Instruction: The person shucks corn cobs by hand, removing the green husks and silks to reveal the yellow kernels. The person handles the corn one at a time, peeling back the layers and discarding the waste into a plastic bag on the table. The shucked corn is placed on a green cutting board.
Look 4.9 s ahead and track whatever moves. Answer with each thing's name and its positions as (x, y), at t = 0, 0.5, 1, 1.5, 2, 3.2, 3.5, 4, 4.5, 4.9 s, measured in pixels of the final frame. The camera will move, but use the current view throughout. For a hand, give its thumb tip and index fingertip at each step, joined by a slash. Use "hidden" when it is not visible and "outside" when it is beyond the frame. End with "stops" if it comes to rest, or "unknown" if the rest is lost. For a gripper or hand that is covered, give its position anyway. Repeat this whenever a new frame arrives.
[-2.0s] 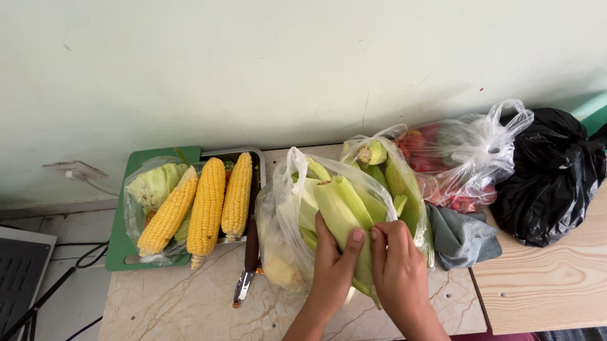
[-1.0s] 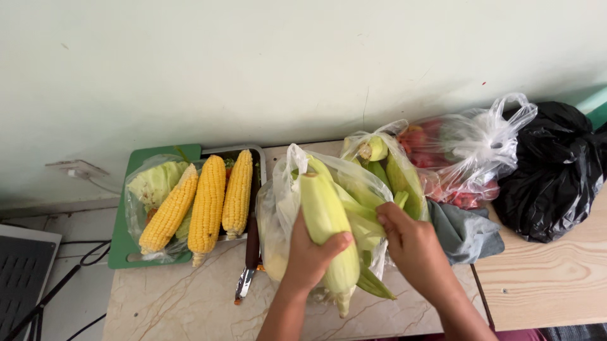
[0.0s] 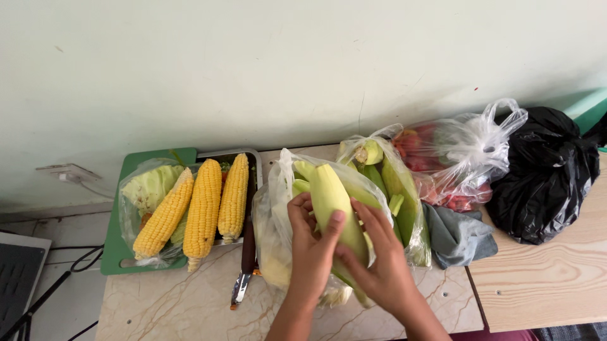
ear of corn with pale green husk: (339, 218) (362, 237) (375, 256) (384, 269) (338, 245) (311, 252) (323, 247) (356, 245) (354, 237) (311, 224)
pale green husk leaf: hidden hidden hidden hidden hidden hidden hidden hidden (400, 214) (392, 239)
left hand: (336, 212)/(318, 194) (351, 227)/(354, 205) (381, 257)/(362, 223) (389, 275)/(371, 234) (337, 235)/(324, 210) (295, 238)/(285, 212) (301, 224)/(307, 208) (347, 229)/(350, 209) (365, 227)/(346, 205) (317, 210)/(287, 190)
right hand: (341, 249)/(356, 202) (372, 246)/(378, 221) (402, 239)/(402, 235) (415, 249)/(406, 245) (442, 237)/(428, 234) (362, 184)/(344, 173) (373, 220)/(364, 208) (374, 231)/(373, 222) (409, 221)/(393, 215) (406, 232)/(398, 226)

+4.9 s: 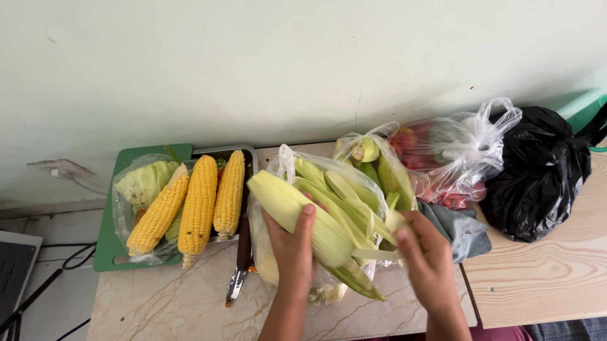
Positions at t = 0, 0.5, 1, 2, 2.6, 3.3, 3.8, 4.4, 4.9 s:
ear of corn with pale green husk: (303, 220) (298, 227) (302, 223) (344, 248) (352, 263) (356, 268) (359, 269) stops
pale green husk leaf: (384, 235) (354, 183) hidden hidden hidden hidden hidden hidden hidden
left hand: (309, 206)/(281, 186) (299, 210)/(284, 197) (302, 205)/(281, 189) (352, 235)/(342, 210) (362, 254)/(358, 222) (360, 253)/(362, 228) (359, 252)/(371, 229) (359, 247)/(365, 224) (364, 250)/(369, 230)
right hand: (398, 228)/(391, 222) (355, 194)/(356, 177) (355, 242)/(342, 229) (357, 220)/(356, 204) (379, 229)/(376, 213) (380, 229)/(379, 221) (381, 233)/(372, 220) (381, 231)/(381, 212) (394, 231)/(388, 225)

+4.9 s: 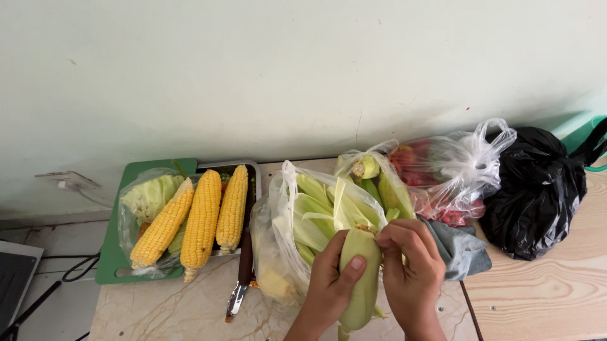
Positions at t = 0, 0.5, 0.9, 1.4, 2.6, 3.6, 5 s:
ear of corn with pale green husk: (358, 276) (348, 262) (321, 247) (296, 231) (304, 234) (279, 224) (320, 242)
pale green husk leaf: hidden (376, 240) (372, 254) (380, 250) (352, 226) (348, 218) hidden
left hand: (362, 257)/(367, 239) (340, 236)/(350, 218) (289, 219)/(315, 211) (251, 228)/(274, 200) (332, 263)/(333, 229) (307, 242)/(269, 207) (345, 270)/(329, 221)
right hand: (390, 240)/(385, 233) (392, 232)/(397, 232) (409, 248)/(420, 237) (409, 232)/(392, 219) (353, 247)/(347, 263) (324, 247)/(316, 207) (380, 242)/(371, 229)

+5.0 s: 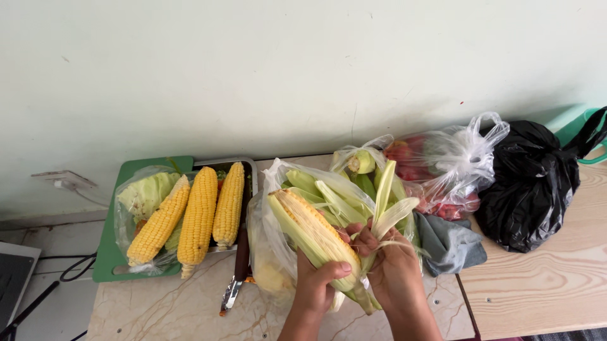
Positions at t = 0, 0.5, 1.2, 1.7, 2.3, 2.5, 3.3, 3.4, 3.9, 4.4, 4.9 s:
ear of corn with pale green husk: (317, 239) (322, 245) (312, 230) (292, 229) (327, 222) (334, 225) (341, 230) (336, 230) (286, 223) (294, 222) (315, 221)
pale green husk strips: (387, 208) (375, 205) (347, 208) (319, 199) hidden hidden hidden hidden hidden hidden hidden
left hand: (342, 266)/(326, 217) (352, 277)/(338, 228) (326, 267)/(330, 219) (281, 230)/(285, 208) (331, 227)/(315, 202) (337, 228)/(337, 209) (322, 223)/(335, 206) (334, 227)/(333, 207) (298, 218)/(286, 202) (275, 224)/(280, 201) (311, 216)/(306, 203)
right hand: (377, 237)/(368, 225) (373, 225)/(363, 220) (353, 226)/(348, 218) (330, 232)/(319, 201) (339, 237)/(346, 215) (346, 236)/(352, 225) (361, 222)/(362, 212) (369, 226)/(367, 218) (403, 210)/(396, 210) (327, 234)/(317, 198) (346, 224)/(333, 202)

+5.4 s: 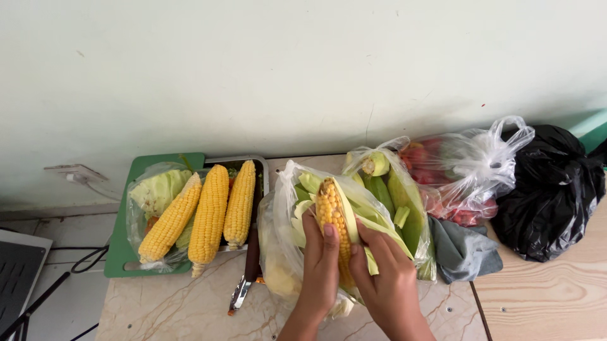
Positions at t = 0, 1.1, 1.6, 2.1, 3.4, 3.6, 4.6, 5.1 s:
ear of corn with pale green husk: (337, 230) (335, 233) (336, 230) (338, 235) (334, 243) (313, 229) (320, 232) (341, 235)
wide pale green husk leaf: hidden (381, 229) (416, 247) (405, 234) (378, 200) (360, 202) (344, 203) hidden
left hand: (325, 225)/(330, 207) (350, 229)/(340, 205) (353, 239)/(345, 212) (365, 266)/(362, 228) (351, 287)/(358, 244) (332, 258)/(335, 228) (332, 256)/(317, 212) (362, 240)/(345, 213)
right hand: (357, 247)/(361, 223) (409, 229)/(390, 218) (420, 228)/(417, 238) (395, 210)/(403, 225) (372, 235)/(363, 235) (379, 212)/(382, 202) (354, 236)/(356, 200) (367, 244)/(370, 237)

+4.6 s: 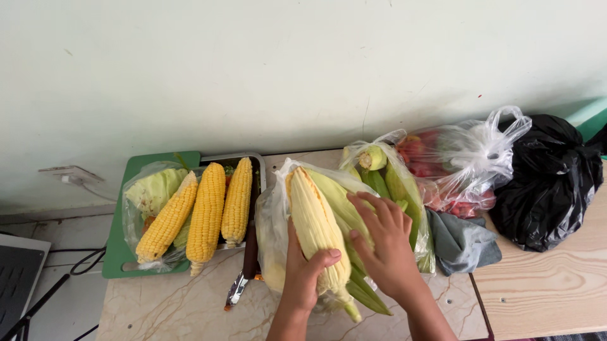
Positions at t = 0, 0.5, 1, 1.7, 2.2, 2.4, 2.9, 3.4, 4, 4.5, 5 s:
ear of corn with pale green husk: (318, 231) (339, 233) (328, 227) (296, 232) (327, 228) (328, 233) (331, 231) (321, 219) (314, 229) (287, 217) (325, 219)
thin pale husk leaf: hidden hidden hidden hidden hidden hidden (360, 212) (336, 216) (409, 216) (342, 209) hidden
left hand: (331, 254)/(314, 210) (360, 238)/(343, 211) (344, 229)/(330, 212) (303, 233)/(296, 209) (341, 232)/(326, 210) (348, 236)/(330, 213) (338, 233)/(333, 213) (337, 226)/(330, 206) (321, 219)/(316, 203) (297, 205)/(277, 192) (337, 206)/(331, 197)
right hand: (353, 233)/(353, 198) (365, 242)/(368, 235) (394, 224)/(384, 228) (358, 211)/(361, 209) (354, 246)/(357, 237) (358, 251)/(359, 245) (377, 243)/(374, 243) (349, 246)/(347, 220) (377, 231)/(380, 221) (374, 213)/(366, 186) (363, 226)/(349, 208)

